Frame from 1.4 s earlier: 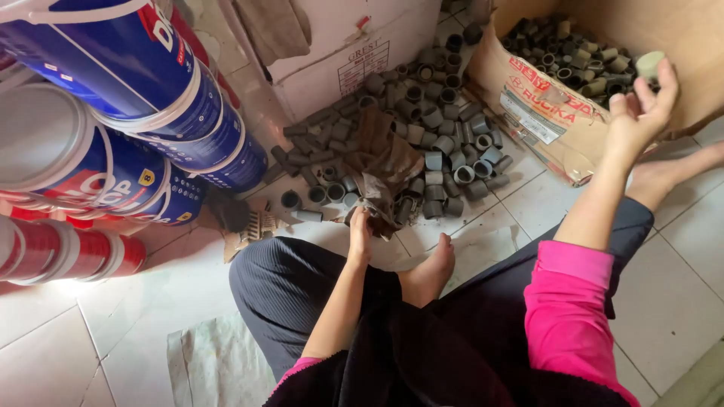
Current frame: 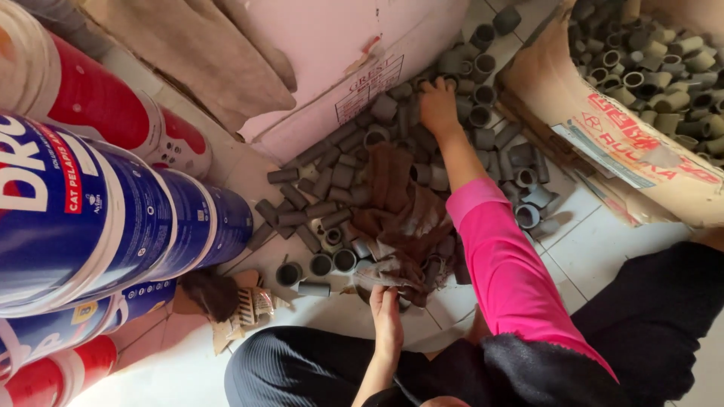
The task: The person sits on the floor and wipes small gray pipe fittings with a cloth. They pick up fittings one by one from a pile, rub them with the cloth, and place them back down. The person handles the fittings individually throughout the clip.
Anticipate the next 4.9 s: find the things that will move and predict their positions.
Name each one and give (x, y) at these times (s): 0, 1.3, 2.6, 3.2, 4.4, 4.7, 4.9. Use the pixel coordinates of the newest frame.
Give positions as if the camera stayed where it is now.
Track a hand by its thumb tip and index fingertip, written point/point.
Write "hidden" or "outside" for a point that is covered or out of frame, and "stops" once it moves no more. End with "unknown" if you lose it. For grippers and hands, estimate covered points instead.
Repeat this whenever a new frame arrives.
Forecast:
brown-gray wiping cloth: (398, 226) (399, 238) (429, 292) (410, 263) (414, 275) (413, 287) (405, 285)
small greenish-gray pipe cap: hidden (553, 265) (445, 340) (428, 351) (421, 349) (394, 331) (386, 342)
left hand: (394, 286)/(399, 281) (390, 296)/(393, 285) (433, 348)/(446, 351) (404, 317)/(413, 328) (410, 326)/(414, 334) (377, 319)/(388, 325) (360, 334)/(380, 334)
right hand: (425, 102)/(421, 103) (536, 266)/(556, 248) (444, 345)/(444, 328) (433, 349)/(426, 357) (422, 366)/(422, 354) (440, 293)/(429, 284) (441, 264)/(425, 258)

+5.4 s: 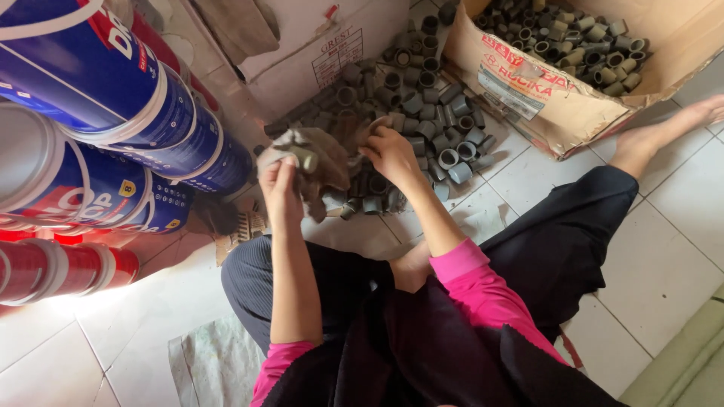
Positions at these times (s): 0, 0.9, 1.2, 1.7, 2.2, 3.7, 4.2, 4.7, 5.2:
brown-gray wiping cloth: (320, 158) (347, 200) stops
small greenish-gray pipe cap: (304, 161) (364, 206) (359, 210) (363, 208) (366, 207) (356, 207) (357, 206) (363, 205) (365, 200)
left hand: (287, 151)/(290, 154) (356, 201)/(362, 207) (346, 193)/(358, 202) (376, 210)/(372, 225) (359, 197)/(365, 208) (356, 196)/(360, 200) (354, 197)/(363, 203) (360, 200)/(357, 208) (369, 213)/(363, 216)
right hand: (360, 149)/(370, 152) (367, 204)/(372, 199) (353, 214)/(356, 200) (381, 192)/(378, 189) (371, 208)/(371, 202) (361, 208)/(360, 193) (361, 216)/(356, 198) (360, 212)/(367, 192) (367, 209)/(368, 188)

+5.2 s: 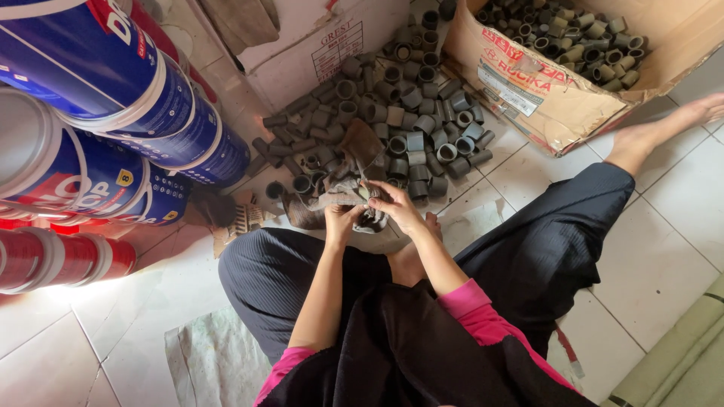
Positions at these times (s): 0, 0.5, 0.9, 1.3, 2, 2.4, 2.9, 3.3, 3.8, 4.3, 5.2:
small greenish-gray pipe cap: (363, 193) (363, 196) (363, 195) (364, 193) (367, 191) (365, 187) (368, 195) (361, 200) (355, 185) (363, 185) (605, 55)
left hand: (368, 206)/(361, 208) (359, 195)/(365, 206) (367, 196)/(372, 195) (364, 197)/(368, 206) (358, 192)/(358, 195) (375, 201)/(370, 208) (368, 198)/(365, 209) (351, 194)/(356, 200) (354, 186)/(357, 189) (372, 190)/(362, 192) (356, 197)/(355, 186)
right hand: (365, 201)/(366, 181) (361, 203)/(360, 184) (364, 199)/(364, 183) (365, 200)/(364, 182) (375, 198)/(374, 191) (369, 197)/(371, 176) (370, 201)/(368, 183) (361, 210)/(361, 194) (366, 191)/(375, 172) (364, 190)/(364, 174) (583, 65)/(612, 42)

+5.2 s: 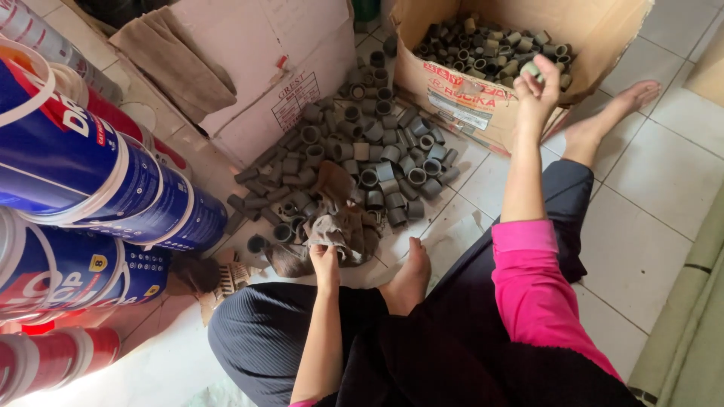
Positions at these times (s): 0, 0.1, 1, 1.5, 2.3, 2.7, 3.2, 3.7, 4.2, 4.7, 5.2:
brown-gray wiping cloth: (330, 228) (329, 227) (322, 206) (322, 204) (323, 201) (323, 200) (323, 206) (324, 215) (324, 228) stops
small blue-gray pipe fitting: hidden hidden hidden hidden hidden hidden (358, 131) (357, 196) (357, 226) (353, 227) (344, 227)
left hand: (335, 237)/(332, 227) (333, 234)/(328, 223) (335, 214)/(334, 211) (336, 213)/(336, 212) (339, 211)/(340, 209) (338, 208)/(339, 207) (336, 209)/(336, 215) (340, 215)/(344, 217) (358, 234)/(360, 235) (349, 230)/(354, 234) (334, 227)/(341, 232)
right hand: (515, 82)/(534, 60) (479, 98)/(482, 84) (324, 101)/(329, 96) (326, 102)/(327, 97) (341, 105)/(335, 102) (335, 106)/(336, 97) (351, 141)/(349, 133) (359, 200)/(355, 186) (356, 224)/(354, 219) (352, 237)/(353, 215) (353, 260)/(357, 236)

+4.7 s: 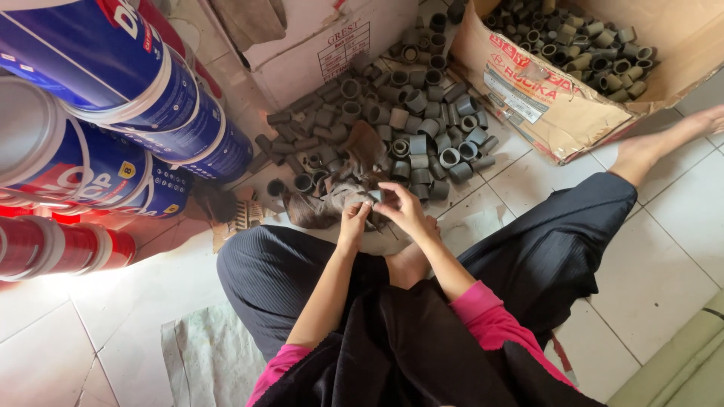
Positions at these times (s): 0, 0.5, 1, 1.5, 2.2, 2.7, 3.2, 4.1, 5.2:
small blue-gray pipe fitting: (376, 197) (366, 194) (375, 201) (381, 200) (386, 209) (380, 205) (366, 199) (567, 55) hidden
left hand: (370, 199)/(374, 203) (356, 192)/(362, 199) (366, 198)/(369, 205) (372, 208)/(371, 217) (375, 210)/(376, 212) (373, 206)/(373, 215) (362, 206)/(364, 199) (353, 198)/(358, 201) (359, 198)/(363, 200)
right hand: (373, 206)/(378, 185) (368, 229)/(377, 206) (377, 196)/(381, 186) (385, 194)/(384, 190) (384, 191)/(382, 203) (375, 210)/(379, 193) (365, 213)/(374, 194) (546, 82)/(578, 47) (411, 171)/(411, 170)

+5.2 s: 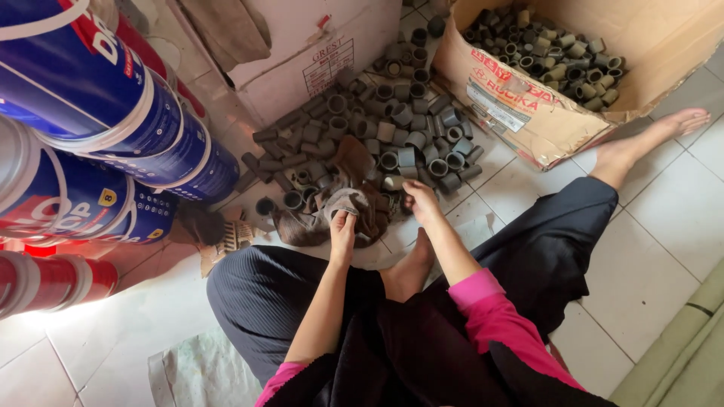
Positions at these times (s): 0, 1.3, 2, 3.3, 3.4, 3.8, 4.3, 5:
small greenish-gray pipe cap: (393, 183) (441, 189) (375, 216) (364, 220) stops
left hand: (352, 213)/(356, 214) (357, 216)/(358, 218) (361, 226)/(365, 228) (354, 213)/(359, 228) stops
right hand: (403, 183)/(402, 182) (432, 196)/(445, 182) (377, 224)/(374, 208) (367, 224)/(358, 216) (363, 227)/(361, 213) (365, 225)/(356, 216) (360, 228)/(366, 213) (364, 226)/(361, 211)

